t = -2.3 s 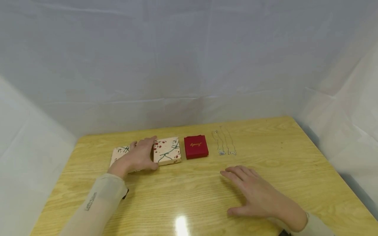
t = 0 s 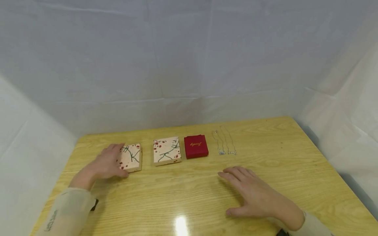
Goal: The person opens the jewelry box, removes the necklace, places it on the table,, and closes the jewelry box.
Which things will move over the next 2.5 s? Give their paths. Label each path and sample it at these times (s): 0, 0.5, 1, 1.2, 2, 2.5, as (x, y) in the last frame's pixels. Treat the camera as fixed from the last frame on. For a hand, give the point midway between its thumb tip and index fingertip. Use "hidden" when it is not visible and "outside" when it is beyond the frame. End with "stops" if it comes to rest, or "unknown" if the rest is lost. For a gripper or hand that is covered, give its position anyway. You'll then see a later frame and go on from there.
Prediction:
cream floral jewelry box lid: (128, 157) (127, 157) (125, 157) (124, 157) (133, 159) (151, 164)
left hand: (125, 157) (123, 158) (120, 158) (120, 157) (127, 160) (142, 163)

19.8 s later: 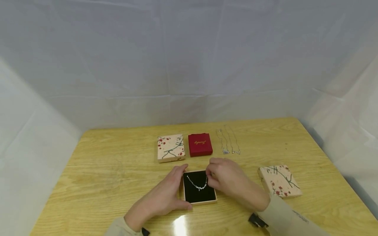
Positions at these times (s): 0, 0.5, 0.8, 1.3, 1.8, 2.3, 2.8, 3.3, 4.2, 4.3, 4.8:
black foam insert: (199, 186) (200, 187) (200, 187) (199, 187) (200, 183) (199, 182) (200, 180) stops
left hand: (186, 181) (186, 184) (186, 184) (186, 184) (185, 181) (185, 174) (186, 172) (185, 170) stops
right hand: (204, 175) (204, 176) (204, 177) (204, 175) (204, 170) (204, 169) (204, 167) (205, 164) (196, 181) stops

